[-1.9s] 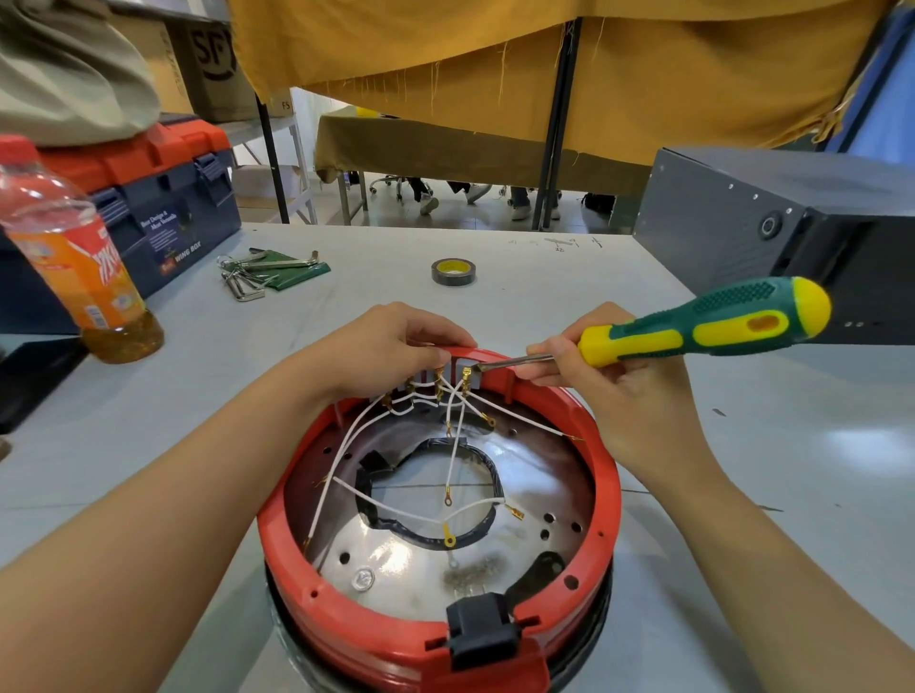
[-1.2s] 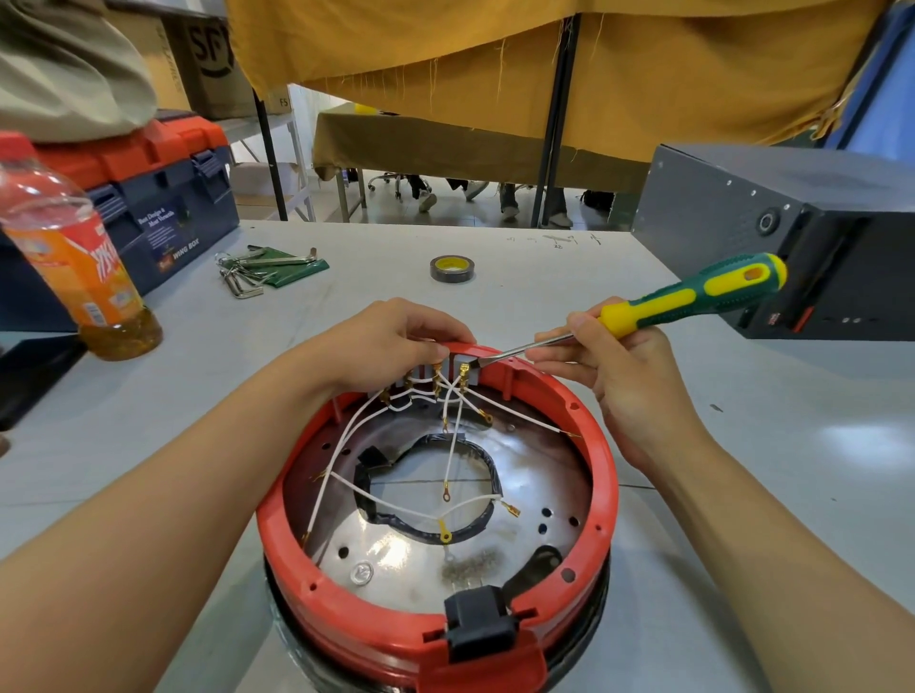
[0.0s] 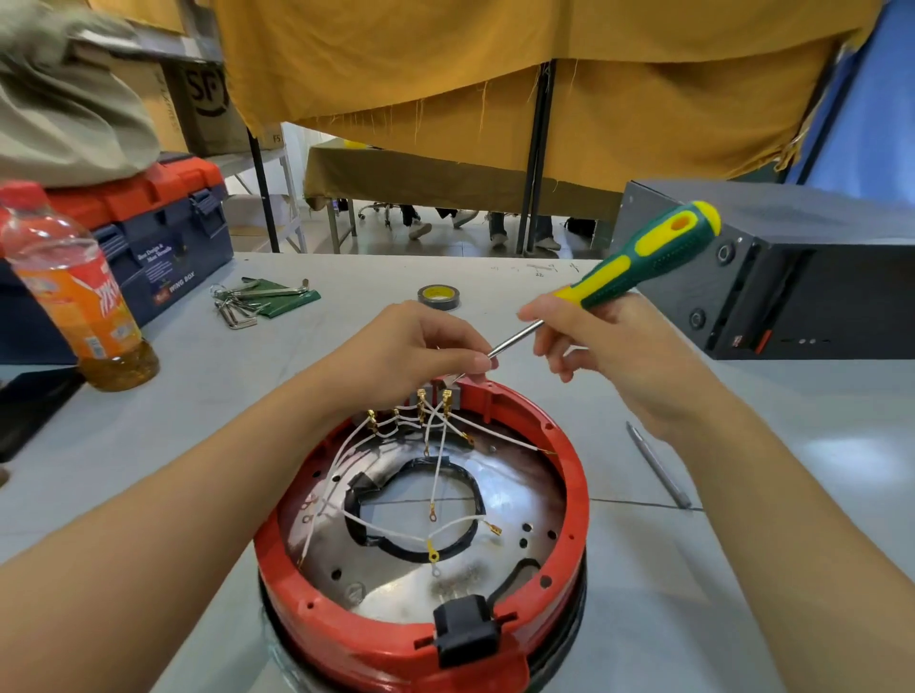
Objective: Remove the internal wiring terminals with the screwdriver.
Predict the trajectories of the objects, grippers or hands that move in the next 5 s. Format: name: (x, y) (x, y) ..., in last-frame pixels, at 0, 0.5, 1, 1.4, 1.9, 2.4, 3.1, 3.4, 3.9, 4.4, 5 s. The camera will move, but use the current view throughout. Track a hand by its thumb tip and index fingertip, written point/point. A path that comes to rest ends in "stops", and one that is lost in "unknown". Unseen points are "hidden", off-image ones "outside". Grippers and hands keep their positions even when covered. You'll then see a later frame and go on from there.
green and yellow screwdriver: (600, 286) (605, 293) (610, 298) (606, 281) (579, 268) (541, 262) (558, 251) (570, 259) (577, 263) (597, 297) (598, 290)
left hand: (489, 359)/(499, 362) (484, 358)/(499, 359) (455, 379)/(479, 362) (460, 382)/(498, 377) (465, 379)/(497, 365) (466, 378)/(491, 365) (466, 378)/(490, 366) (468, 377)/(489, 364) (471, 396)/(473, 391) (474, 404)/(468, 406) (474, 404)/(467, 404)
right hand: (530, 298)/(527, 331) (561, 271)/(537, 298) (569, 274)/(571, 294) (569, 259)/(576, 280) (536, 256)/(545, 274) (488, 267)/(504, 280) (525, 239)/(537, 250) (545, 250)/(558, 257) (545, 246)/(550, 259) (581, 283)/(590, 294) (581, 266)/(586, 280)

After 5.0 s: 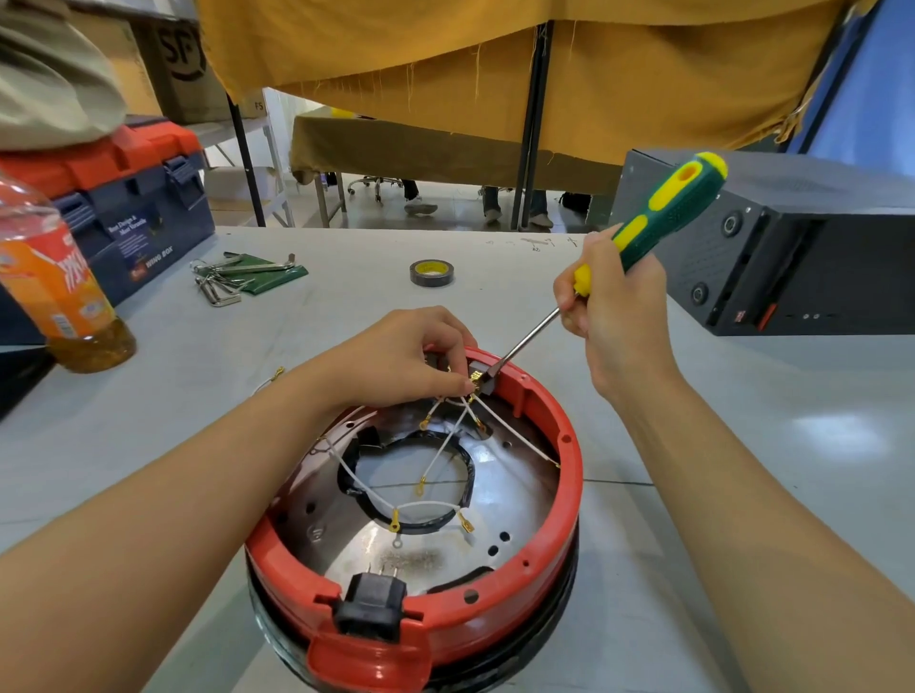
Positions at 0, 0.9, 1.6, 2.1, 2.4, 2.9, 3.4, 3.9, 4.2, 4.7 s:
green and yellow screwdriver: (603, 263) (602, 244) (567, 228) (569, 237) (566, 229) (589, 245) (593, 252) (605, 250) (573, 274) (615, 259)
right hand: (585, 237)/(591, 252) (560, 222)/(566, 235) (517, 221)/(526, 241) (518, 232)/(525, 252) (521, 219)/(530, 241) (563, 234)/(576, 242) (570, 233)/(581, 248) (571, 223)/(576, 241) (540, 253)/(547, 274) (571, 234)/(577, 254)

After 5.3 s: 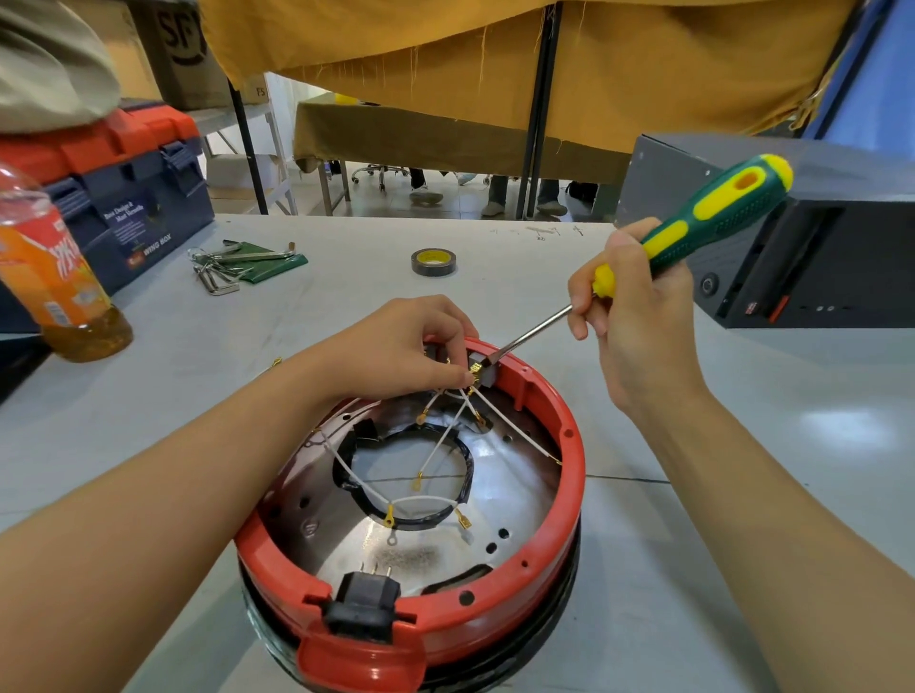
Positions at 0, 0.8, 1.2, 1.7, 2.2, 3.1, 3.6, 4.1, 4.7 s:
green and yellow screwdriver: (636, 261) (638, 266) (641, 260) (631, 284) (624, 285) (639, 263) (631, 278) (625, 284) (636, 275)
forked white wire with brass terminals: (435, 396) (432, 395) (432, 395) (431, 396) (431, 394) (432, 395) (430, 394) (421, 390) (412, 411)
right hand: (605, 238)/(611, 257) (608, 246)/(613, 262) (603, 231)/(602, 257) (611, 259)/(616, 279) (601, 259)/(608, 276) (600, 239)/(604, 259) (606, 259)/(613, 269) (607, 260)/(610, 275) (610, 252)/(611, 269)

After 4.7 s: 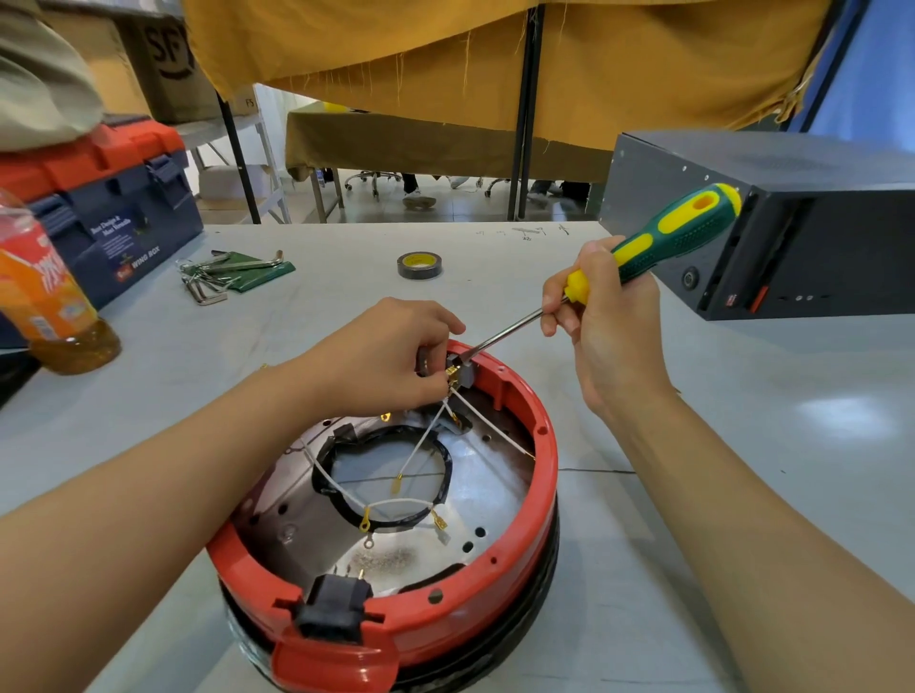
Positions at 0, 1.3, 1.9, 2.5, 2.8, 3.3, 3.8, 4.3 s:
green and yellow screwdriver: (603, 270) (611, 270) (597, 288) (593, 286) (591, 288) (593, 288) (616, 267) (620, 258)
round red and black appliance base: (383, 509) (412, 496) stops
forked white wire with brass terminals: (392, 412) (317, 330) (242, 397) stops
white wire with brass terminals: hidden (186, 426) (186, 426) (163, 427) (147, 452) (156, 467) hidden hidden
left hand: (440, 371)/(425, 379) (335, 301)/(329, 309) (245, 374)/(251, 372) (211, 415)/(219, 405) (205, 446)/(200, 427) (204, 464)/(203, 443) (440, 376)/(403, 316) (472, 401)/(456, 339)
right hand: (578, 249)/(578, 265) (586, 241)/(581, 266) (580, 254)/(573, 277) (575, 254)/(568, 277) (572, 256)/(566, 279) (576, 255)/(567, 278) (595, 234)/(590, 263) (586, 229)/(585, 253)

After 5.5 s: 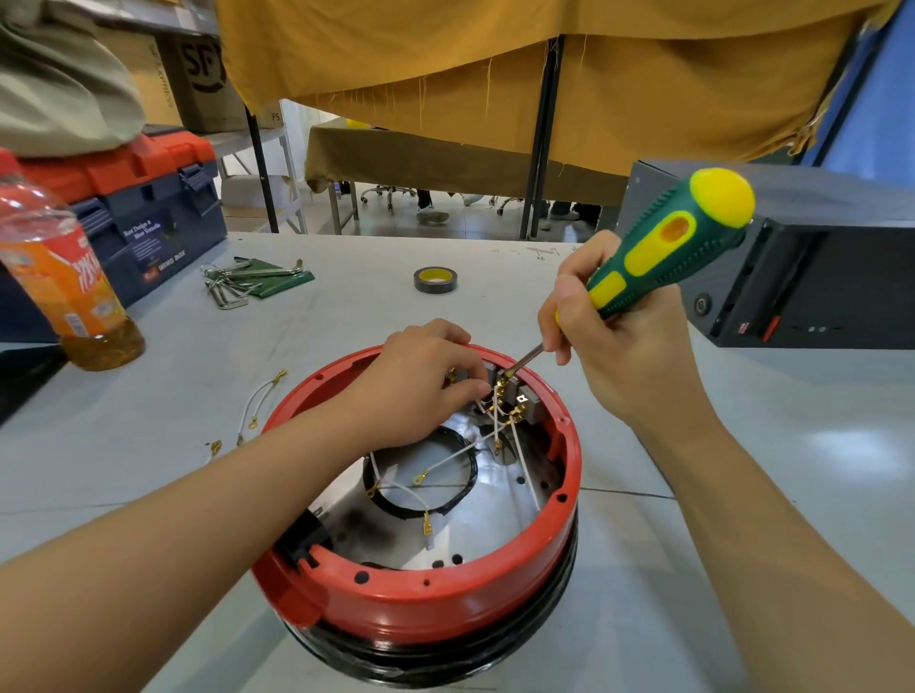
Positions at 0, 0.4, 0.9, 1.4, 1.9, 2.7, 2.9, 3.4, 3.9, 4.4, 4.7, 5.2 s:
green and yellow screwdriver: (615, 283) (646, 269) (647, 286) (652, 271) (628, 269) (649, 274) (665, 270) (629, 263) (636, 263) (637, 288) (642, 272) (648, 282)
right hand: (557, 268)/(561, 286) (604, 250)/(605, 273) (627, 276)/(628, 294) (616, 249)/(621, 276) (574, 254)/(579, 280) (616, 255)/(622, 276) (628, 249)/(631, 271) (585, 245)/(588, 274) (608, 240)/(616, 262) (619, 273)/(626, 287) (618, 251)/(623, 269) (623, 269)/(628, 285)

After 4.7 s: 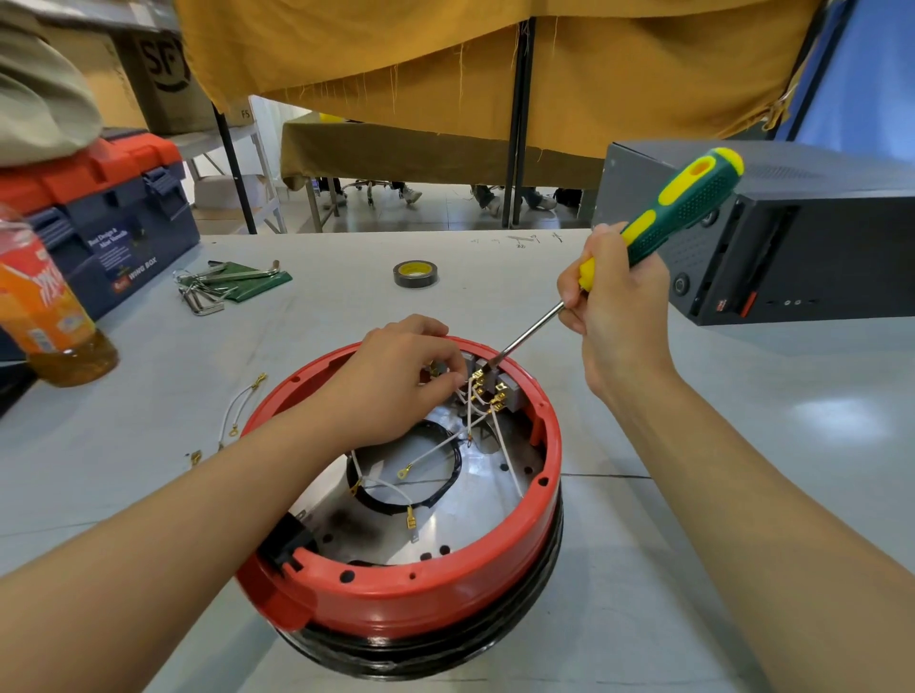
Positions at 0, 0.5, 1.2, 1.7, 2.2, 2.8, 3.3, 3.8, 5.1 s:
green and yellow screwdriver: (615, 256) (622, 266) (612, 255) (618, 246) (610, 252) (598, 236) (620, 250) (631, 258) (655, 269)
round red and black appliance base: (400, 500) (401, 499) (403, 500) (420, 501) (417, 493) stops
short white wire with brass terminals: hidden hidden (477, 412) (477, 412) (477, 412) (481, 410) (483, 410) (485, 410) (449, 418)
left hand: (467, 369)/(470, 381) (464, 369)/(467, 382) (444, 361)/(453, 332) (474, 362)/(474, 373) (482, 367)/(479, 378) (482, 362)/(476, 382) (486, 369)/(481, 385) (487, 370)/(482, 385) (476, 367)/(475, 385)
right hand: (591, 235)/(595, 254) (597, 253)/(602, 270) (579, 232)/(582, 253) (576, 226)/(578, 251) (566, 230)/(567, 256) (554, 222)/(560, 248) (596, 239)/(603, 253) (607, 247)/(614, 264) (634, 247)/(639, 269)

